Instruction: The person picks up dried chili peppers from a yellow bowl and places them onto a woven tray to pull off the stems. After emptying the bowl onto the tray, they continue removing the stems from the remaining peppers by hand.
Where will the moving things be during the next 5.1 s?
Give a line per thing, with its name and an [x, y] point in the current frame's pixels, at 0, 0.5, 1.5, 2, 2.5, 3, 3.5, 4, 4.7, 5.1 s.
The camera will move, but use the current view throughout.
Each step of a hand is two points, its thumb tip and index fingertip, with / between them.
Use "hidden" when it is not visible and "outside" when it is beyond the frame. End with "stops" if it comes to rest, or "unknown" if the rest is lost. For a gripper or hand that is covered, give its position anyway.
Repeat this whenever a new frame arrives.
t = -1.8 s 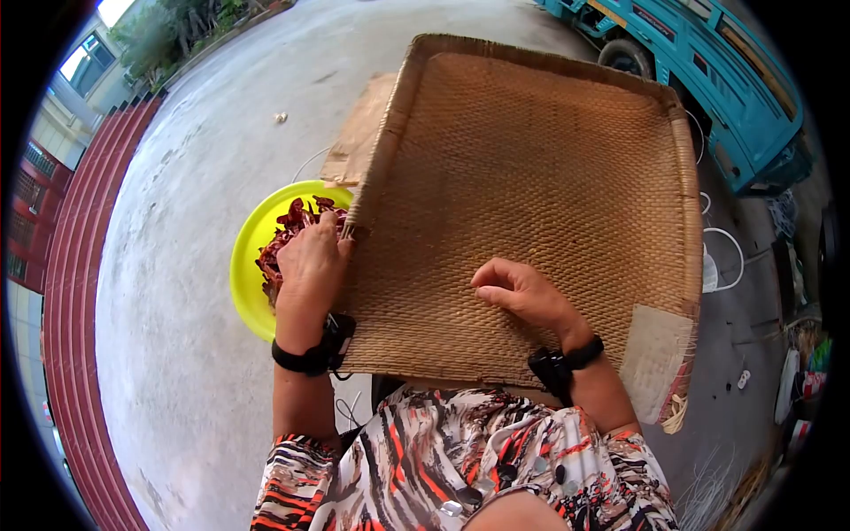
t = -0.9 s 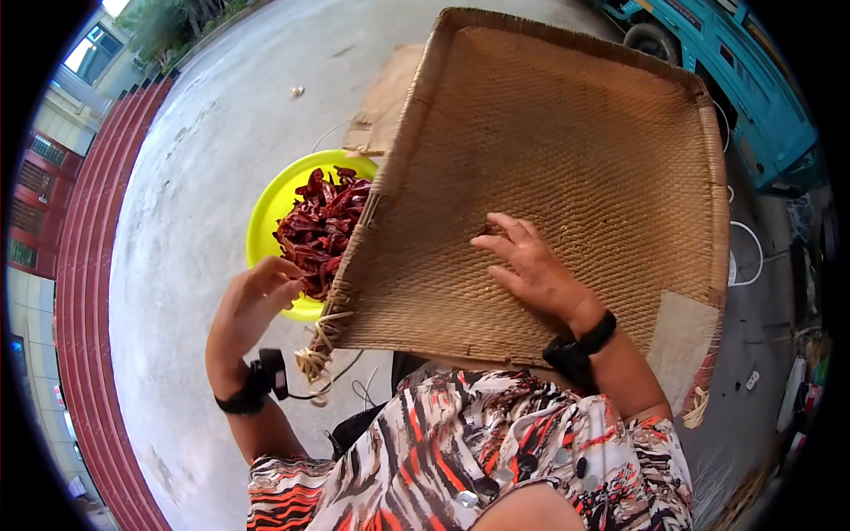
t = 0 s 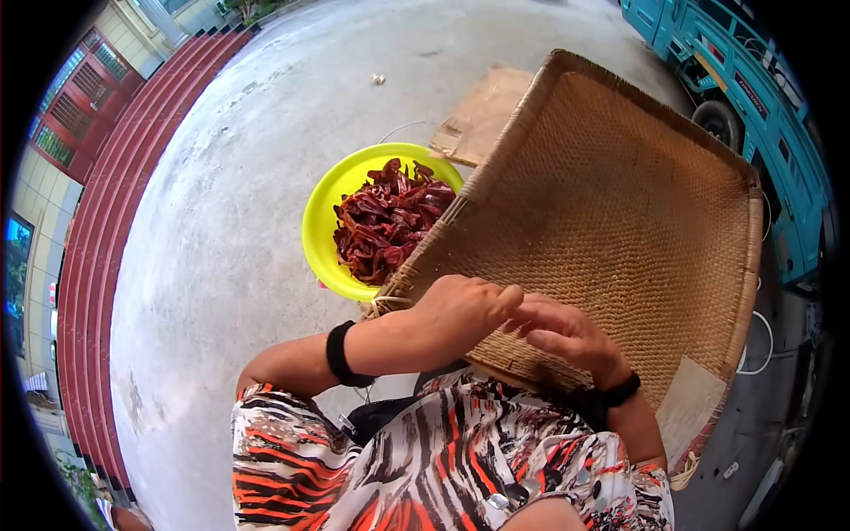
yellow plastic bowl: [379, 220] [379, 220] [372, 216] [305, 132] [543, 90] [679, 139] [658, 106] [422, 53] [391, 224] [408, 215]
pile of dried red chilies: [388, 220] [388, 220] [379, 218] [309, 132] [541, 98] [616, 239] [607, 251] stops
left hand: [500, 321]/[497, 304] [404, 240]/[392, 237] [328, 268]/[329, 264] [258, 210]/[261, 204] [429, 127]/[433, 121] [524, 163]/[523, 87] [505, 130]/[498, 97] [322, 140]/[327, 122] [343, 285]/[349, 284] [329, 284]/[326, 290]
right hand: [531, 340]/[506, 310] [565, 311]/[538, 287] [580, 283]/[563, 273] [585, 275]/[570, 269] [643, 260]/[624, 251] [679, 271]/[667, 251] [684, 279]/[697, 271] [693, 270]/[711, 256] [679, 265]/[690, 246] [676, 264]/[687, 243]

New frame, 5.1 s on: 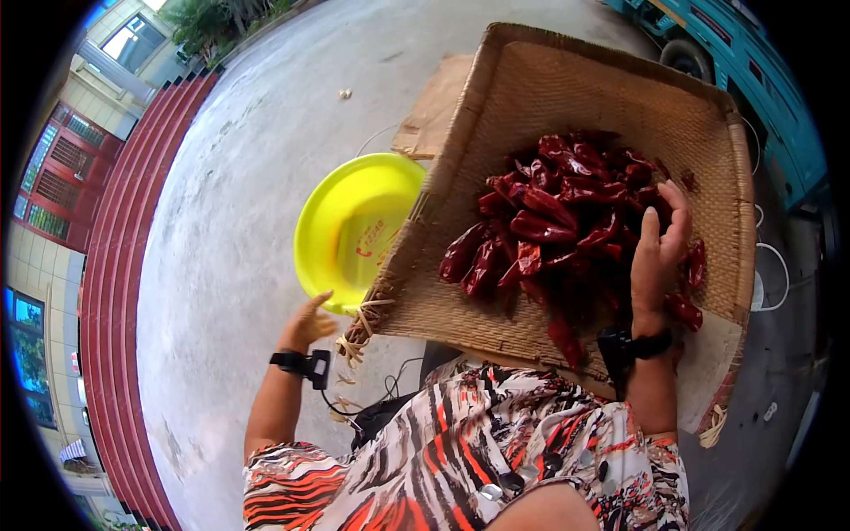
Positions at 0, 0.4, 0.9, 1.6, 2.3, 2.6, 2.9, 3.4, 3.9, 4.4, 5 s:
dark red dried chili: [460, 252] [460, 252] [460, 252] [459, 224] [516, 217] [394, 172] [359, 186] [383, 227] stops
dried red chili: hidden hidden hidden [549, 226] [557, 224] [545, 226] [543, 226] [547, 231] [437, 175] hidden hidden
dried red chili: [566, 340] [566, 340] [566, 340] [566, 340] [566, 340] [566, 340] [566, 340] [566, 340] [566, 340] [566, 340] [581, 282]
left hand: [324, 301]/[324, 307] [157, 243]/[236, 172] [455, 164]/[467, 156] [471, 240]/[449, 221] [517, 191]/[517, 197] [404, 166]/[402, 164] [353, 174]/[339, 155] [544, 238]/[541, 219] [414, 158]/[424, 163] [546, 307]/[568, 292] [558, 294]/[562, 276]
right hand: [654, 209]/[661, 185] [621, 213]/[621, 191] [600, 221]/[593, 209] [583, 235]/[580, 222] [570, 244]/[568, 229] [572, 244]/[574, 227] [569, 245]/[572, 228] [564, 249]/[562, 229] [601, 225]/[595, 213] [635, 210]/[630, 196] [599, 239]/[599, 223]

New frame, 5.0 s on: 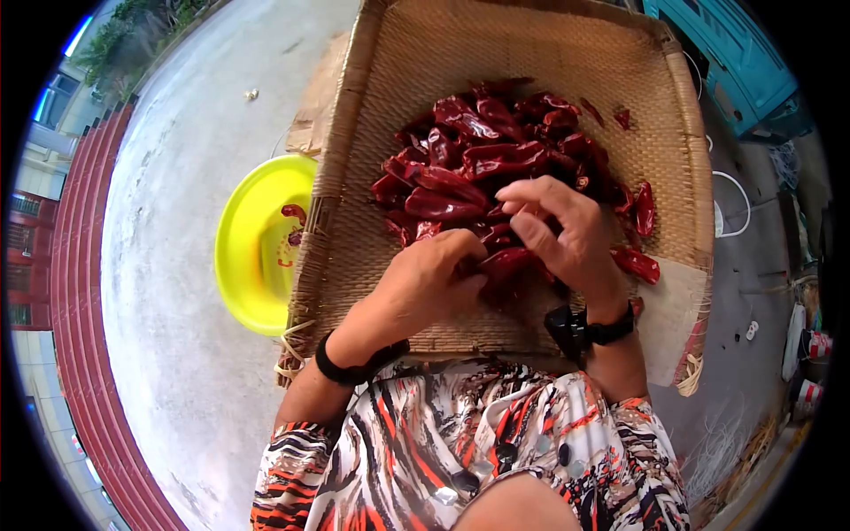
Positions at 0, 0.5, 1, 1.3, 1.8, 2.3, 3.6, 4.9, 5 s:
dried red chili: [502, 264] [408, 192] [293, 196] hidden hidden hidden hidden hidden hidden
large dried red chili: [505, 159] [498, 159] [488, 161] [465, 198] [252, 176] [289, 214] hidden hidden hidden
left hand: [478, 281]/[479, 260] [380, 220]/[379, 213] [392, 217]/[383, 182] [428, 198]/[430, 181] [246, 186]/[228, 178] [396, 215]/[381, 178] [406, 198]/[412, 202] [467, 238]/[469, 221] [460, 232]/[468, 228]
right hand: [511, 216]/[510, 196] [527, 178]/[531, 152] [527, 180]/[530, 156] [508, 212]/[511, 188] [494, 208]/[488, 184] [485, 214]/[480, 203] [472, 222]/[467, 208] [503, 237]/[504, 215] [504, 252]/[501, 227]

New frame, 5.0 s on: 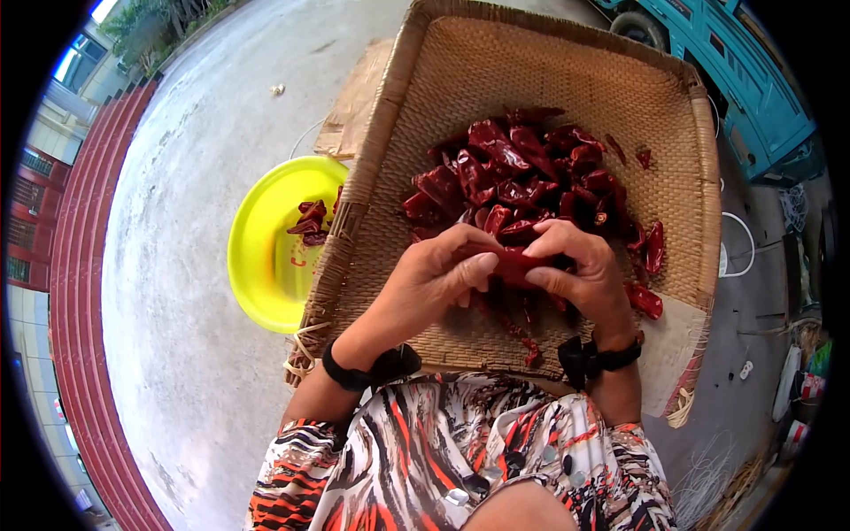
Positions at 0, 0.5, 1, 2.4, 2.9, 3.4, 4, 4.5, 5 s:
dried red chili: [513, 264] [293, 205] hidden hidden hidden hidden hidden hidden hidden
small dried red chili: hidden hidden [413, 207] [471, 246] [299, 186] [292, 294] stops
pointed dried red chili: hidden hidden hidden hidden [439, 254] [478, 244] [290, 198] hidden hidden
dried red chili: hidden hidden hidden hidden hidden hidden [436, 245] [451, 241] [349, 214]
left hand: [493, 257]/[499, 254] [290, 205]/[268, 186] [420, 218]/[401, 185] [450, 262]/[446, 246] [310, 195]/[295, 186] [465, 270]/[462, 237] [292, 207]/[274, 187] [441, 254]/[446, 224] [341, 221]/[335, 211]
right hand: [528, 279]/[528, 255] [520, 215]/[521, 189] [525, 199]/[525, 172] [464, 266]/[465, 242] [471, 290]/[454, 281] [487, 247]/[494, 227] [468, 279]/[463, 266] [472, 270]/[466, 255] [466, 313]/[459, 282]

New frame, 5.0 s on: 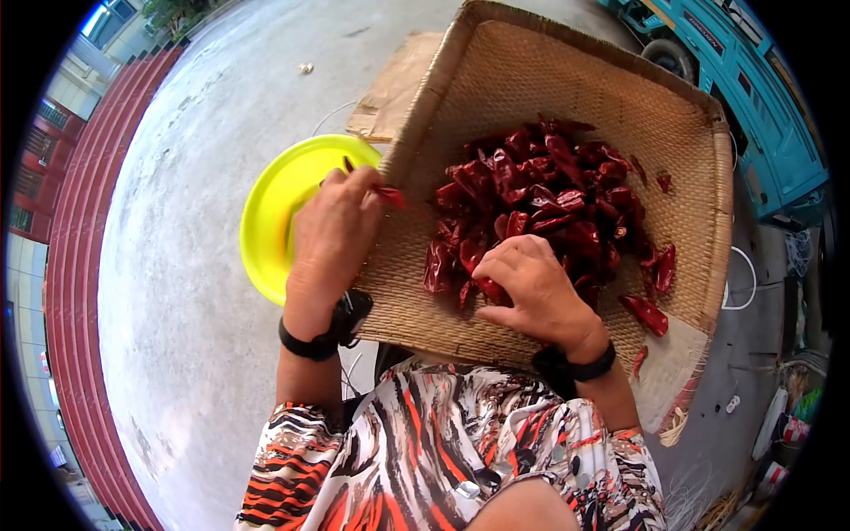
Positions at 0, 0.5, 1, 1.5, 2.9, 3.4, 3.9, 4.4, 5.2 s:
bright red dried chili: [489, 285] [476, 260] [417, 202] [359, 189] hidden hidden hidden hidden hidden
wrinkled dried red chili: hidden hidden hidden [486, 278] [522, 221] [323, 202] hidden hidden hidden
small dried red chili: hidden hidden hidden hidden hidden hidden [481, 201] [504, 226] hidden
left hand: [376, 199]/[371, 188] [450, 252]/[454, 219] [394, 212]/[380, 209] [426, 267]/[416, 242] [500, 200]/[511, 200] [391, 153]/[418, 147] [468, 207]/[469, 195] [489, 223]/[498, 228] [390, 151]/[406, 155]
right hand: [488, 306]/[486, 275] [508, 271]/[498, 247] [502, 268]/[497, 234] [489, 275]/[483, 253] [537, 234]/[531, 212] [557, 227]/[535, 209] [527, 238]/[523, 215] [520, 245]/[515, 229] [504, 261]/[495, 246]

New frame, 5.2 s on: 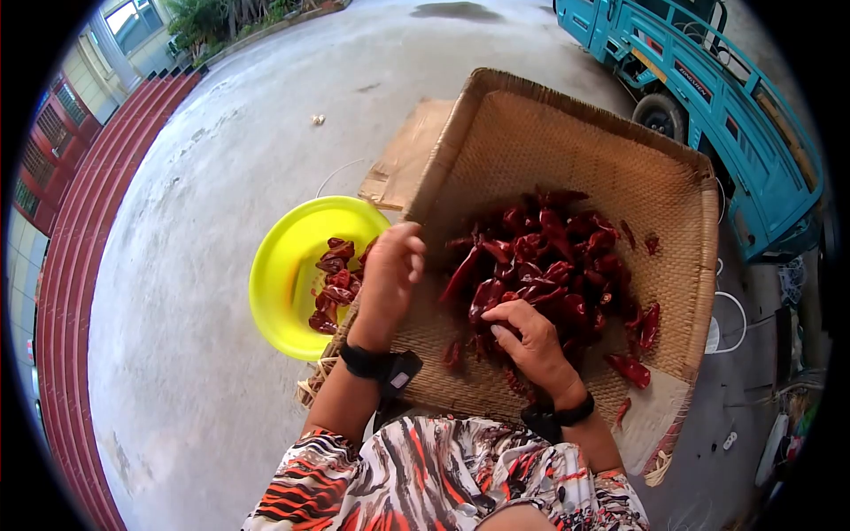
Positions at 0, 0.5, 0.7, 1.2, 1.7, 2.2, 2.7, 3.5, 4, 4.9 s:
long dried red chili: [461, 275] [501, 295] [503, 310] [363, 211] [331, 254] stops
wide dried red chili: hidden hidden hidden hidden hidden hidden hidden [544, 245] [505, 298] hidden
left hand: [402, 227]/[416, 230] [481, 316]/[489, 293] [493, 329]/[499, 313] [355, 233]/[392, 208] [479, 305]/[481, 289] [476, 282]/[469, 262] [392, 231]/[422, 224] [464, 264]/[476, 253] [479, 274]/[487, 278] [482, 278]/[487, 269]
right hand: [499, 329]/[491, 316] [519, 307]/[527, 277] [536, 297]/[524, 297] [558, 287]/[528, 286] [543, 293]/[522, 291] [504, 315]/[509, 295] [516, 310]/[511, 302] [570, 281]/[566, 273] [538, 301]/[532, 302] [548, 292]/[555, 284]

